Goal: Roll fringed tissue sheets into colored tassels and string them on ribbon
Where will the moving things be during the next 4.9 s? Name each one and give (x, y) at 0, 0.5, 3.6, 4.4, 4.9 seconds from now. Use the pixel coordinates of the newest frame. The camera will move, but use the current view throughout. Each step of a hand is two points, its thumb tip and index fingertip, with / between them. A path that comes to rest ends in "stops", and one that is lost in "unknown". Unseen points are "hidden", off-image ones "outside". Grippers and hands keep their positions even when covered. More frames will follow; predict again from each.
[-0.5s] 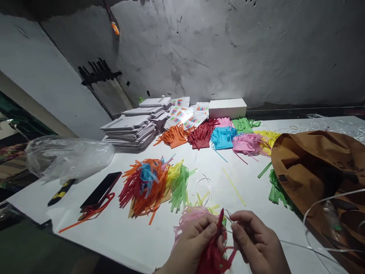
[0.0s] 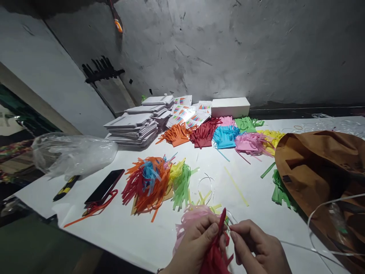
red tissue tassel: (217, 253) (221, 256) hidden hidden (237, 264)
red tissue tassel: (132, 186) (132, 186) (121, 187) (104, 154) (197, 204)
left hand: (218, 223)/(222, 233) (223, 238)/(227, 244) (137, 154)/(137, 154) (105, 148)/(102, 147) (191, 213)/(198, 206)

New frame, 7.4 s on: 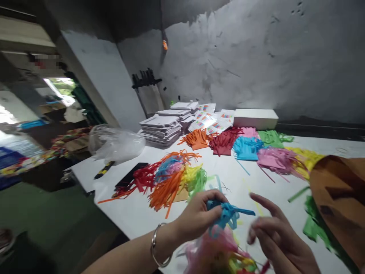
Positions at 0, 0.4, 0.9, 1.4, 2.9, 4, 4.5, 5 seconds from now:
blue tissue tassel: (225, 215) (251, 259) (245, 271) outside outside (240, 270) (233, 228) (233, 228)
orange tissue tassel: (167, 190) (167, 190) (167, 190) (167, 190) (167, 190) (167, 190) (164, 190) (208, 248)
left hand: (229, 207)/(226, 208) (256, 239)/(257, 236) (263, 232)/(267, 235) (263, 249)/(263, 239) (261, 251)/(267, 248) (247, 268)/(252, 262) (176, 165)/(175, 165) (209, 246)/(206, 251)
right hand: (255, 226)/(250, 234) (277, 238)/(271, 242) (281, 249)/(274, 243) (277, 265)/(267, 260) (268, 257)/(260, 240) unknown

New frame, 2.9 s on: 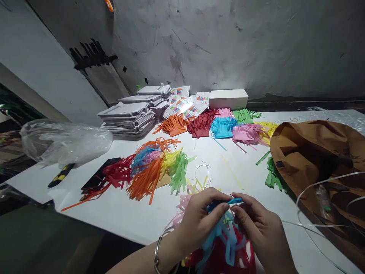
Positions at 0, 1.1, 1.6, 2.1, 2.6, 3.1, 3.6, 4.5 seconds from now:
blue tissue tassel: (224, 228) (206, 225) (211, 194) stops
orange tissue tassel: (145, 180) (145, 180) (141, 181) (185, 217) (211, 240) (213, 239) (213, 237) (215, 241)
thin white ribbon: (298, 225) hidden hidden hidden (295, 230) (289, 226) (292, 226) (293, 227)
left hand: (229, 204)/(234, 201) (222, 221)/(225, 215) (151, 154)/(150, 155) (184, 213)/(181, 218) (220, 214)/(216, 211) (222, 217)/(218, 213) (216, 218)/(224, 217) (219, 218)/(220, 217)

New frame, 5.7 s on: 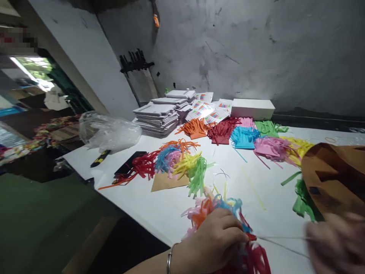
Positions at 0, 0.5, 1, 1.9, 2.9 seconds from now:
orange tissue tassel: (205, 213) (229, 216) stops
green tissue tassel: (197, 176) (196, 179) (223, 195) (230, 228) (232, 232)
left hand: (241, 244)/(252, 250) (211, 151)/(210, 147) (224, 192)/(226, 193) (243, 207)/(243, 206) (248, 215)/(245, 210)

